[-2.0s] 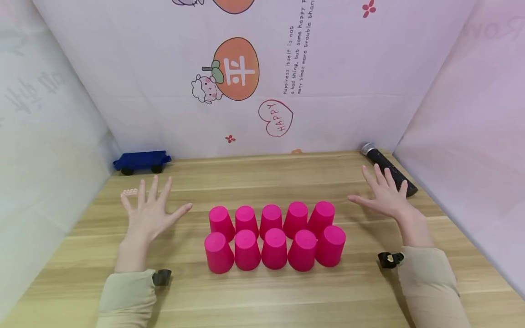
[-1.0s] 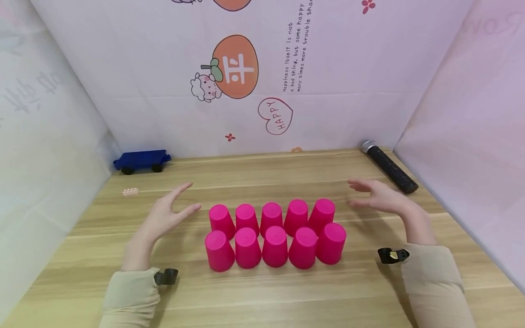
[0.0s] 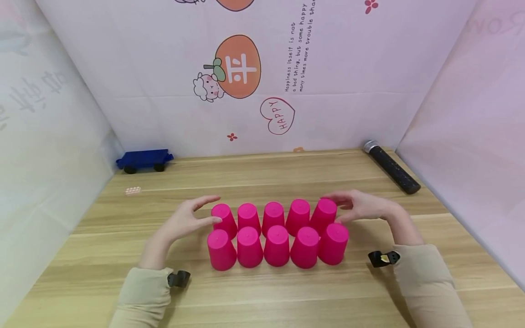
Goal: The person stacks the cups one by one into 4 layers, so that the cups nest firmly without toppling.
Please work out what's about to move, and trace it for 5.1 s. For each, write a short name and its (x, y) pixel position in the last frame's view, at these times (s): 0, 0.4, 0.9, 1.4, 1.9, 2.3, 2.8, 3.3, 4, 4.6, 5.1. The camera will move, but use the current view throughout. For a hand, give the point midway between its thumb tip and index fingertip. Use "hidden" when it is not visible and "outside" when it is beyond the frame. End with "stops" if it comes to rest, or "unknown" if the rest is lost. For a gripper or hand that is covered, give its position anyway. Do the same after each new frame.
pink plastic cup: (324, 214) (324, 214) (324, 213) (325, 209) (324, 192) (312, 185) (295, 185) (283, 189) stops
right hand: (332, 211) (329, 210) (329, 212) (332, 204) (330, 182) (317, 176) (299, 178) (287, 183) (285, 186) (286, 185) (302, 181)

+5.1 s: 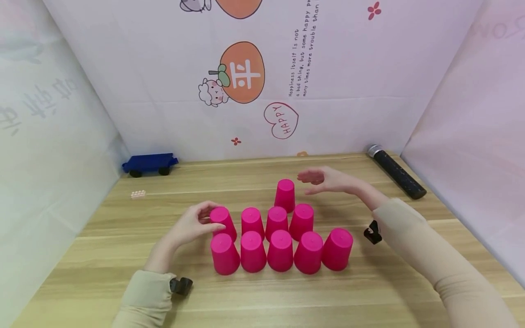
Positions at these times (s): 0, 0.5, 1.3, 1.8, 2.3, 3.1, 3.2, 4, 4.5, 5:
pink plastic cup: (222, 223) (216, 217) (228, 200) (242, 198) (253, 196) (262, 197) stops
pink plastic cup: (302, 220) (302, 220) (302, 220) (302, 220) (302, 220) (302, 220) (302, 220) (306, 218) (323, 207) (318, 194)
left hand: (229, 218) (223, 208) (233, 191) (249, 190) (260, 190) (269, 191) (270, 191) (270, 190) (249, 185) (229, 191)
right hand: (306, 185) (317, 196) (315, 210) (310, 213) (307, 215) (307, 217) (306, 216) (311, 214) (330, 198) (323, 184)

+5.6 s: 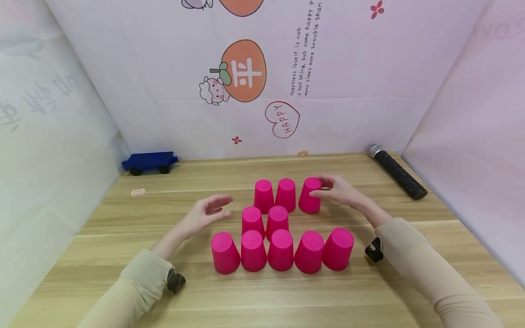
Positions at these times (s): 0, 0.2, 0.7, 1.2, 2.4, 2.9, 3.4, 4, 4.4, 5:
pink plastic cup: (253, 221) (253, 221) (253, 221) (253, 221) (231, 215) (232, 205) (237, 202) (241, 200) stops
left hand: (236, 206) (239, 208) (250, 214) (258, 217) (236, 206) (238, 197) (243, 196) (247, 193) stops
right hand: (315, 187) (314, 187) (313, 189) (313, 188) (345, 184) (355, 218) (352, 236) (343, 238) (344, 240) (347, 236)

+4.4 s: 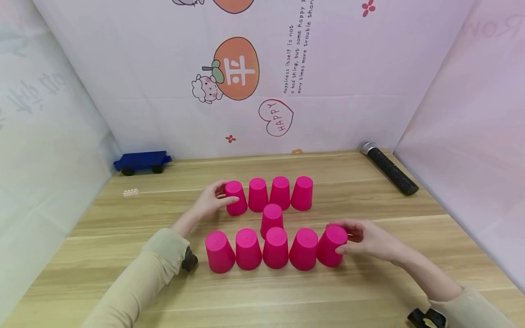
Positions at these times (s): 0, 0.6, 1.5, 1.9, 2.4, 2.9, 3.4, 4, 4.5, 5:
pink plastic cup: (332, 245) (335, 243) (330, 190) (311, 171) (297, 169) stops
pink plastic cup: (219, 251) (219, 251) (219, 251) (219, 251) (219, 251) (220, 252) (219, 252) (212, 247) (213, 222) (224, 188)
left hand: (242, 192) (241, 192) (210, 189) (206, 212) (216, 234) (227, 242) (226, 244) (219, 236) (219, 210) (231, 177)
right hand: (338, 237) (340, 233) (336, 178) (316, 158) (300, 157) (298, 159) (298, 160) (311, 159) (326, 187) (321, 227)

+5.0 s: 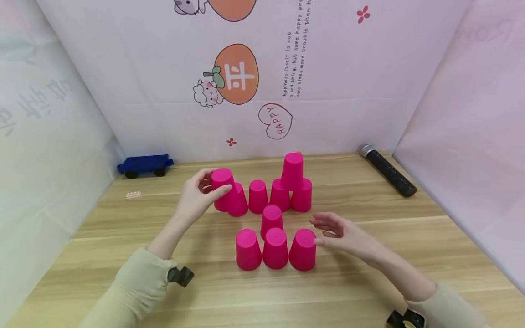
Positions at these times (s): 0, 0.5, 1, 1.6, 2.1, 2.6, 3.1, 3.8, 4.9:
pink plastic cup: (224, 190) (238, 174) (244, 175) stops
pink plastic cup: (303, 250) (303, 250) (303, 250) (303, 250) (306, 246) (330, 217) (331, 181) (291, 133) (268, 154)
left hand: (231, 179) (243, 164) (250, 164) (251, 165) (248, 168) (235, 189) (235, 211) (247, 229) (254, 238)
right hand: (319, 227) (309, 236) (306, 242) (306, 243) (312, 237) (336, 207) (339, 169) (296, 121) (270, 148)

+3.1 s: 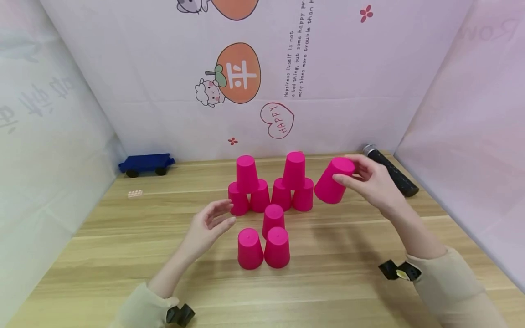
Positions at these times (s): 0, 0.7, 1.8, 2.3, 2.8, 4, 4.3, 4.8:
pink plastic cup: (334, 180) (294, 133) (271, 154) (270, 167) (269, 170) stops
pink plastic cup: (250, 248) (250, 248) (249, 248) (249, 248) (249, 248) (236, 229) (231, 209) (231, 176)
left hand: (238, 210) (249, 229) (256, 238) (256, 238) (255, 238) (243, 218) (237, 197) (237, 162)
right hand: (341, 169) (299, 120) (272, 147) (273, 158) (272, 161) (293, 147) (303, 183) (298, 234)

